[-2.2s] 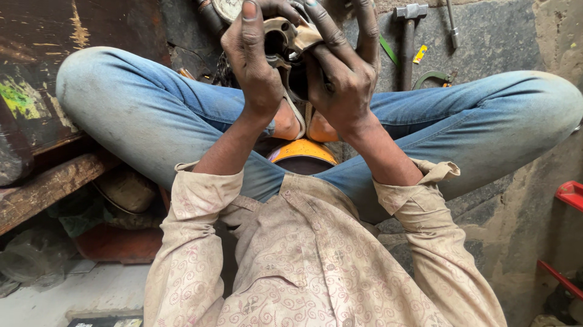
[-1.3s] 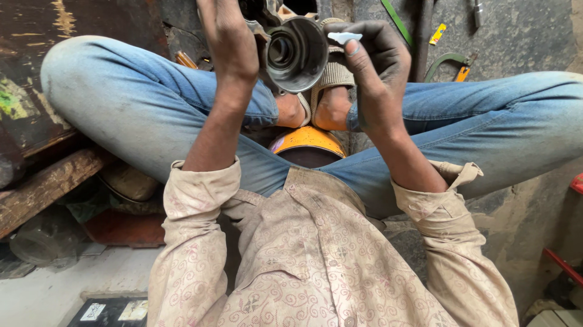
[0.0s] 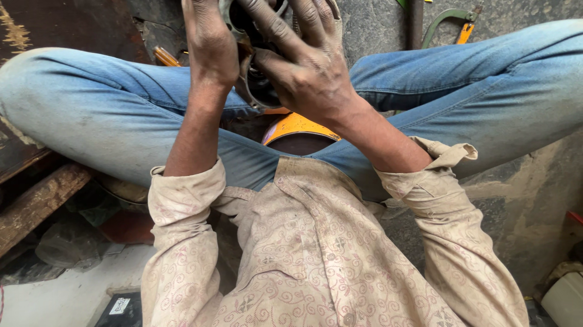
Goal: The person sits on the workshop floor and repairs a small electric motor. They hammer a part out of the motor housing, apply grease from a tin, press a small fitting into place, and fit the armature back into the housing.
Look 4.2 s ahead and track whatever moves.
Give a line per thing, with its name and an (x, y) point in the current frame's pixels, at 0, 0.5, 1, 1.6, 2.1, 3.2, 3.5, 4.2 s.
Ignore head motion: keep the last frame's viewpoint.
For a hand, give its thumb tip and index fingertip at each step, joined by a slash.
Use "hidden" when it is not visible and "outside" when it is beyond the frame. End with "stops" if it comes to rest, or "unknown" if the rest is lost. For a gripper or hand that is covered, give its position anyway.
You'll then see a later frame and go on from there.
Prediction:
cast metal motor housing: (255, 55) (259, 59) (258, 58) (286, 57) (318, 41) outside outside outside
small white plastic glue tube: hidden (228, 10) (294, 23) (309, 5) outside outside outside outside
left hand: outside (200, 0)/outside outside (233, 6)/(253, 11) outside/(307, 4) unknown
right hand: (275, 66)/(263, 55) (273, 68)/(264, 58) (298, 34)/(296, 28) (322, 6)/(311, 5) outside outside outside outside

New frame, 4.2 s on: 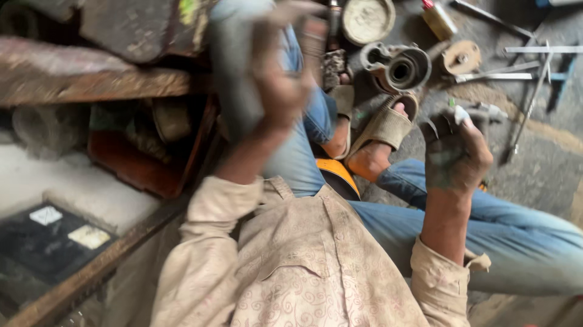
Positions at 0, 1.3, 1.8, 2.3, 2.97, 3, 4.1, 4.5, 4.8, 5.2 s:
small white plastic glue tube: (461, 114) (428, 132) (419, 134) (408, 131) hidden hidden (410, 112) (412, 117) hidden hidden
left hand: (312, 31)/(305, 15) (422, 120)/(433, 117) (413, 127)/(420, 122) (404, 128)/(411, 114) (263, 47)/(279, 53) (287, 52)/(302, 61) (407, 117)/(412, 104) (407, 122)/(413, 111) (402, 126)/(412, 117) (397, 135)/(417, 125)
right hand: (470, 125)/(465, 110) (428, 141)/(435, 140) (417, 141)/(424, 140) (404, 140)/(423, 137) (405, 127)/(407, 124) (405, 126)/(407, 124) (417, 116)/(398, 109) (418, 120)/(399, 114) (417, 120)/(403, 107) (415, 121)/(402, 103)

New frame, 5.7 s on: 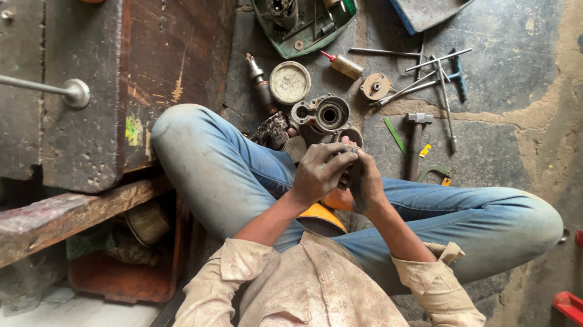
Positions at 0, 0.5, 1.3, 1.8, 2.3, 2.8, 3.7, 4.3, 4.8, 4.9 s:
left hand: (344, 165)/(353, 155) (348, 160)/(346, 148) (346, 162)/(343, 149) (345, 163)/(345, 151) (344, 161)/(344, 148) (348, 164)/(351, 151) (346, 161)/(348, 145) stops
right hand: (363, 152)/(341, 142) (359, 149)/(342, 138) (355, 156)/(339, 147) (353, 156)/(340, 143) (348, 156)/(329, 152) (357, 162)/(347, 140) (349, 155)/(344, 139) (351, 156)/(343, 139) (350, 156)/(344, 138) (345, 157)/(344, 137)

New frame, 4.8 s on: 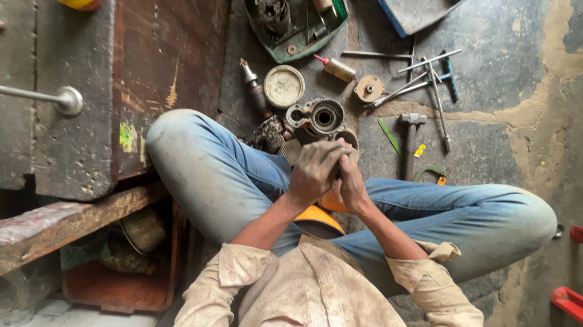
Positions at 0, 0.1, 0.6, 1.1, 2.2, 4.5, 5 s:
small white plastic glue tube: hidden (340, 155) (330, 148) (148, 138) (71, 145) stops
round grease tin: (284, 88) (284, 88) (284, 88) (284, 88) hidden (376, 133) (376, 133)
round whitish tin lid: (284, 86) (284, 86) (284, 86) (284, 86) hidden (414, 115) (418, 126)
left hand: (340, 161)/(345, 145) (337, 159)/(342, 143) (332, 151)/(332, 135) (152, 144)/(140, 128) unknown
right hand: (345, 157)/(339, 140) (341, 158)/(339, 139) (353, 150)/(337, 149) (356, 147)/(337, 151) (380, 122)/(374, 124) (434, 101)/(419, 93) (426, 122)/(397, 126)

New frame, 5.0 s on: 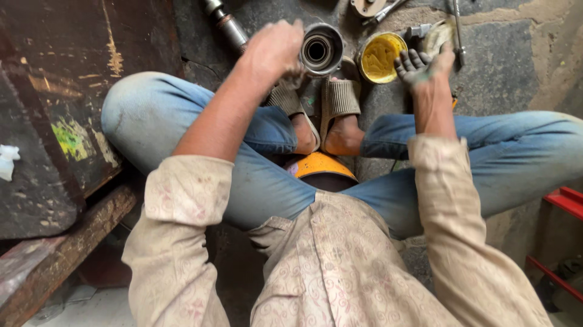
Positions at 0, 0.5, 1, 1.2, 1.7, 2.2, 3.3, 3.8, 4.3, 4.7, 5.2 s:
round whitish tin lid: (439, 40) (433, 26) stops
hammer: (414, 38) (414, 38) (414, 38) (414, 38) (414, 38) (415, 72) hidden (527, 94) (420, 113) (465, 121) (484, 130)
steel engine valve: outside outside outside outside hidden hidden hidden hidden outside outside (330, 11)
right hand: (453, 34)/(415, 43) (390, 48)/(380, 53) (382, 34)/(373, 39) (378, 35)/(372, 40) (450, 19)/(454, 22) (409, 88)/(441, 79) unknown

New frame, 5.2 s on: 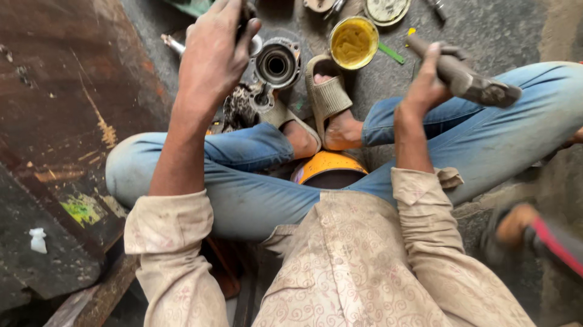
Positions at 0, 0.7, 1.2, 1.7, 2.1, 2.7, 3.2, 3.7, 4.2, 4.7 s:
hammer: (469, 80) (489, 18) (420, 16) (435, 33) (429, 42) (413, 56) (416, 55) (412, 56) stops
steel engine valve: (251, 29) (252, 20) (246, 45) (249, 38) (247, 4) (246, 5) (242, 9) outside outside outside
left hand: (257, 24)/(245, 12) (255, 37)/(243, 30) (248, 67)/(242, 48) (255, 45)/(248, 36) (254, 1)/outside outside/(261, 4) outside/(255, 8) outside outside outside
right hand: (432, 41)/(447, 46) outside/(484, 4) outside outside/(420, 6) (411, 7)/(415, 18) (389, 19)/(395, 28) (393, 16)/(396, 30) (392, 17)/(394, 30) stops

